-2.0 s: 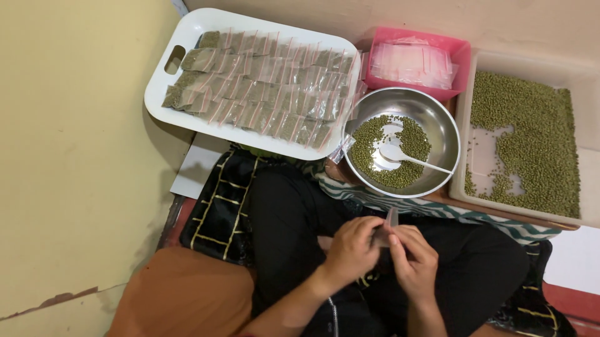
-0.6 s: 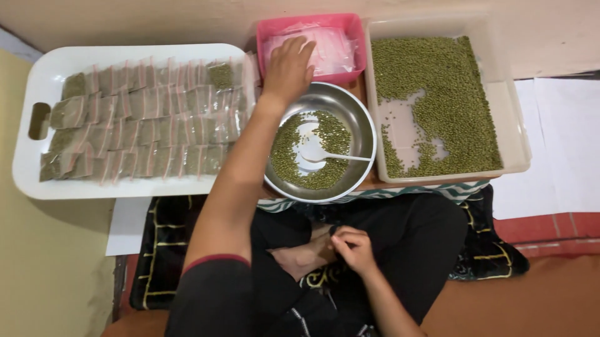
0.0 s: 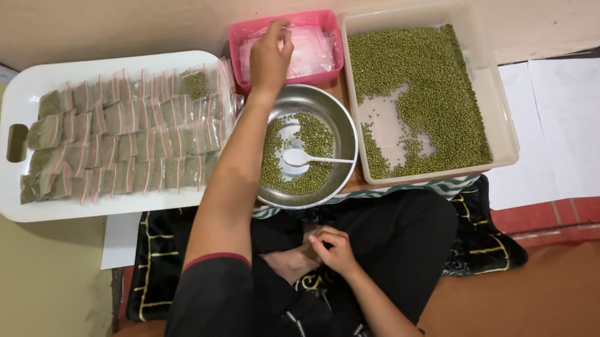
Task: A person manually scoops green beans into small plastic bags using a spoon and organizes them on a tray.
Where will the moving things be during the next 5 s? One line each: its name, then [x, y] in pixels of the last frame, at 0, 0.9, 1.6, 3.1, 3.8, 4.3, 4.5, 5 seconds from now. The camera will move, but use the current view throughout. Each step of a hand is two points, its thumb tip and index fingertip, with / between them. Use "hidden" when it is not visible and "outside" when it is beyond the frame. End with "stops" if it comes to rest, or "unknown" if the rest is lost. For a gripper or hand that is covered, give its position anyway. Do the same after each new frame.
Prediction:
small clear zip bag: [290, 36] [273, 141] [294, 172] [321, 306] outside outside [335, 336] [319, 194]
left hand: [287, 37]/[288, 22] [283, 147]/[267, 150] [307, 181]/[307, 174] [311, 297]/[313, 288] outside outside outside/[333, 328] [338, 229]/[331, 164]
right hand: [311, 239]/[314, 246] [311, 242]/[317, 253] [311, 178]/[312, 167] [343, 297]/[343, 288] outside outside [350, 334]/[348, 333] [342, 196]/[343, 180]

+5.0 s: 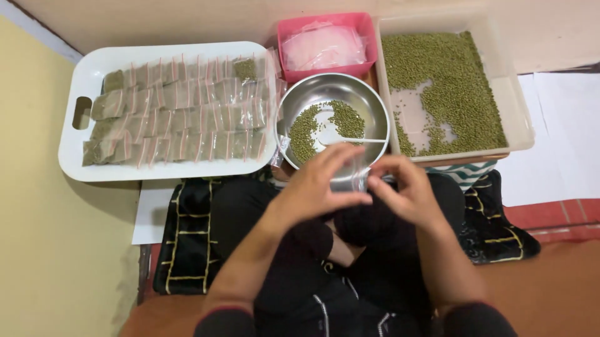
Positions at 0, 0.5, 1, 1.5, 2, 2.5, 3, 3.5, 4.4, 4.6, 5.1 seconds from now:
small clear zip bag: [351, 176] [318, 106] [315, 113] [311, 120] [310, 114] [311, 112] [305, 108] [315, 113] [297, 99] [294, 100] [304, 105]
white plastic spoon: [343, 139] [343, 139] hidden hidden hidden hidden [339, 136] [375, 78] [324, 93] [322, 106] [334, 90]
left hand: [369, 204]/[365, 147] [329, 121]/[313, 75] [336, 133]/[318, 84] [317, 119]/[314, 101] [325, 130]/[316, 91] [326, 126]/[312, 89] [323, 117]/[304, 84] [326, 125]/[314, 92] [312, 105]/[292, 83] [310, 104]/[289, 84] [316, 114]/[296, 91]
right hand: [368, 181]/[370, 167] [343, 105]/[339, 100] [326, 118]/[327, 115] [328, 120]/[326, 118] [320, 118]/[315, 111] [323, 117]/[316, 112] [344, 136]/[346, 130] [387, 88]/[387, 80] [333, 89]/[335, 86] [329, 105]/[333, 101] [343, 91]/[345, 86]

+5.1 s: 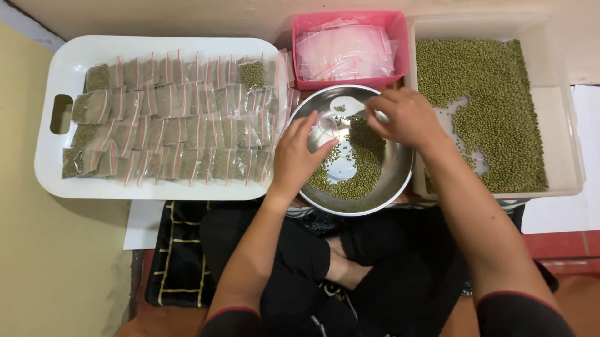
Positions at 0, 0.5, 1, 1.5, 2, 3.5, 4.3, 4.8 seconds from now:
white plastic spoon: [358, 107] [354, 104] [343, 135] [360, 106] [357, 98] [364, 98] [340, 147] [358, 114]
right hand: [369, 111]/[372, 106] [368, 106]/[364, 101] [349, 144]/[349, 142] [371, 105]/[371, 101] [372, 98]/[370, 93] [377, 99]/[376, 91] [350, 146]/[349, 143] [369, 114]/[374, 106]

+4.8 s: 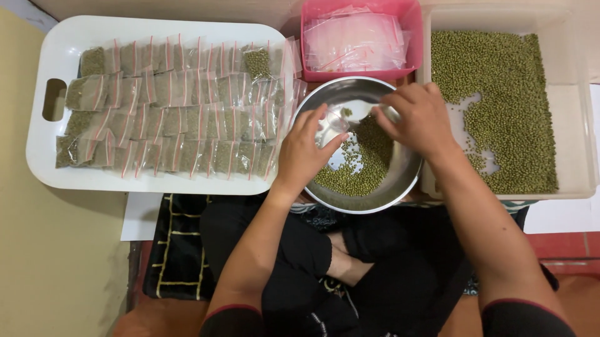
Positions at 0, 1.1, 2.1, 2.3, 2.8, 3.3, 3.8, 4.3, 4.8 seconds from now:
white plastic spoon: [367, 109] [352, 133] [365, 110] [372, 98] [345, 154] [373, 99] [371, 102] [361, 168] [397, 124]
left hand: [347, 138]/[324, 106] [345, 132]/[319, 102] [347, 142]/[322, 108] [343, 132]/[316, 102] [344, 132]/[318, 100] [348, 142]/[326, 110] [347, 139]/[324, 108] [353, 142]/[329, 107] [352, 150]/[335, 112]
right hand: [378, 108]/[384, 101] [362, 131]/[365, 126] [372, 112]/[373, 103] [382, 101]/[386, 93] [356, 154]/[355, 149] [384, 102]/[387, 95] [384, 102]/[386, 97] [374, 169]/[374, 162] [415, 129]/[415, 124]

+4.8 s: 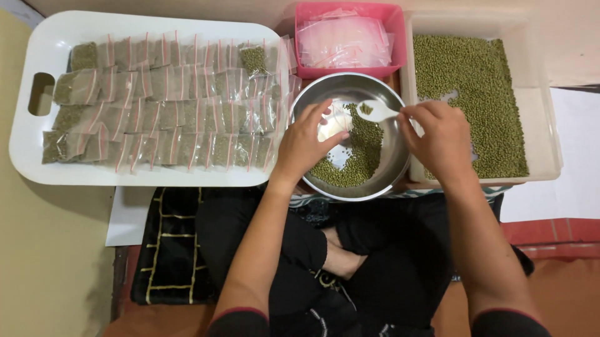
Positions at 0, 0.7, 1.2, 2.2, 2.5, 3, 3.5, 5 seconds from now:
small clear zip bag: [334, 123] [345, 135] [338, 118] [343, 140] [342, 142] [339, 134] stops
white plastic spoon: [386, 112] [388, 134] [372, 150] [386, 143] [381, 130] [366, 148] [375, 150] [388, 139]
left hand: [347, 136]/[330, 101] [354, 148]/[342, 110] [351, 129]/[335, 99] [359, 155]/[341, 122] [356, 157]/[339, 124] [356, 146]/[332, 115] [357, 149]/[333, 118] [355, 152]/[334, 119]
right hand: [403, 117]/[403, 111] [405, 137]/[404, 133] [387, 152]/[387, 150] [400, 150]/[399, 143] [404, 136]/[398, 132] [381, 156]/[373, 150] [394, 159]/[386, 151] [413, 149]/[403, 141]

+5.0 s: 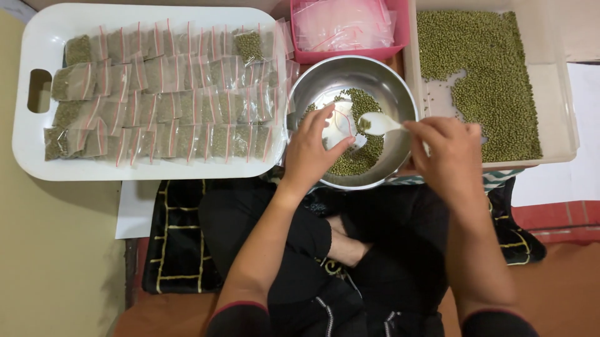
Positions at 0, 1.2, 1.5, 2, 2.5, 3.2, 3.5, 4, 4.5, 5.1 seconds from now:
small clear zip bag: [338, 125] [337, 124] [341, 128] [334, 120] [323, 114] [322, 114] [322, 115] [323, 116] stops
white plastic spoon: [389, 124] [376, 139] [388, 116] [406, 118] [359, 162] [371, 160] [376, 159] [379, 142] [384, 137] [397, 114]
left hand: [354, 140]/[332, 105] [352, 136]/[329, 105] [353, 141]/[336, 108] [351, 130]/[325, 103] [343, 123]/[316, 98] [342, 123]/[314, 97] [339, 126]/[315, 98] [343, 125]/[319, 99] stops
right hand: [415, 135]/[405, 127] [395, 149]/[389, 140] [413, 126]/[404, 118] [431, 126]/[419, 120] [383, 170]/[374, 161] [360, 143]/[351, 132] [405, 166]/[393, 157] [400, 149]/[397, 144] [410, 139]/[406, 133] [422, 122]/[415, 113]

